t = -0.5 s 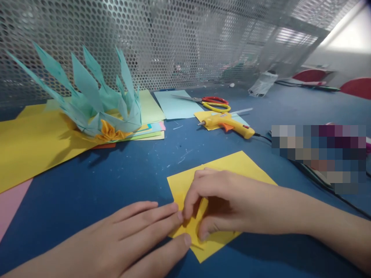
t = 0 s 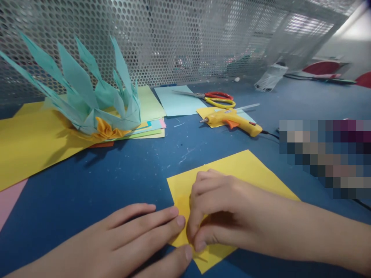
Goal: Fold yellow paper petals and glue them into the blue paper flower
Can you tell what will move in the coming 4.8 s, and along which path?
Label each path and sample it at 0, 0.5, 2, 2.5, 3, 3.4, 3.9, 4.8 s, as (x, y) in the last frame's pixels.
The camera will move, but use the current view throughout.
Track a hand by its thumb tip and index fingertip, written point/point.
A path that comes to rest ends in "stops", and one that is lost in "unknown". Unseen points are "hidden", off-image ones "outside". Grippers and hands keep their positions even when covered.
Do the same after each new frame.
small folded yellow paper piece: (189, 229) (191, 229) (194, 221) (195, 221) (192, 226) (183, 216) (183, 218) (182, 212)
right hand: (191, 243)/(193, 249) (195, 238)/(189, 226) (196, 224)/(207, 210) (201, 222)/(210, 198) (193, 201)/(202, 186) (197, 216)/(172, 199) (193, 223)/(178, 215) (195, 206)/(204, 196)

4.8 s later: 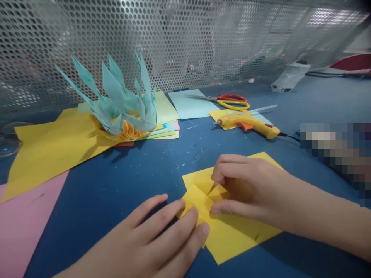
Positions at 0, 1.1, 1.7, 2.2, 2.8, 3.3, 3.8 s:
small folded yellow paper piece: (199, 205) (201, 203) (203, 212) (205, 211) (204, 197) stops
left hand: (183, 260)/(206, 234) (181, 253)/(205, 233) (174, 248)/(206, 233) (185, 249)/(209, 230) (180, 253)/(207, 233) stops
right hand: (211, 201)/(220, 193) (221, 202)/(218, 221) (239, 228)/(218, 234) unknown

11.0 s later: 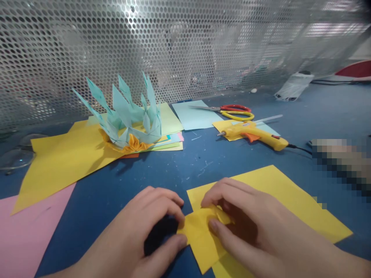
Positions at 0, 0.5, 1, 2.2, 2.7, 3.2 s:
small folded yellow paper piece: (205, 233) (202, 241) (200, 249) (192, 211) (198, 225) (204, 242)
left hand: (176, 229)/(184, 228) (175, 227)/(180, 241) (179, 237)/(174, 262) (178, 241)/(200, 190) unknown
right hand: (223, 215)/(208, 215) (201, 220)/(203, 236) (199, 239)/(194, 262) (206, 214)/(206, 204) (210, 205)/(206, 209) (218, 207)/(214, 224)

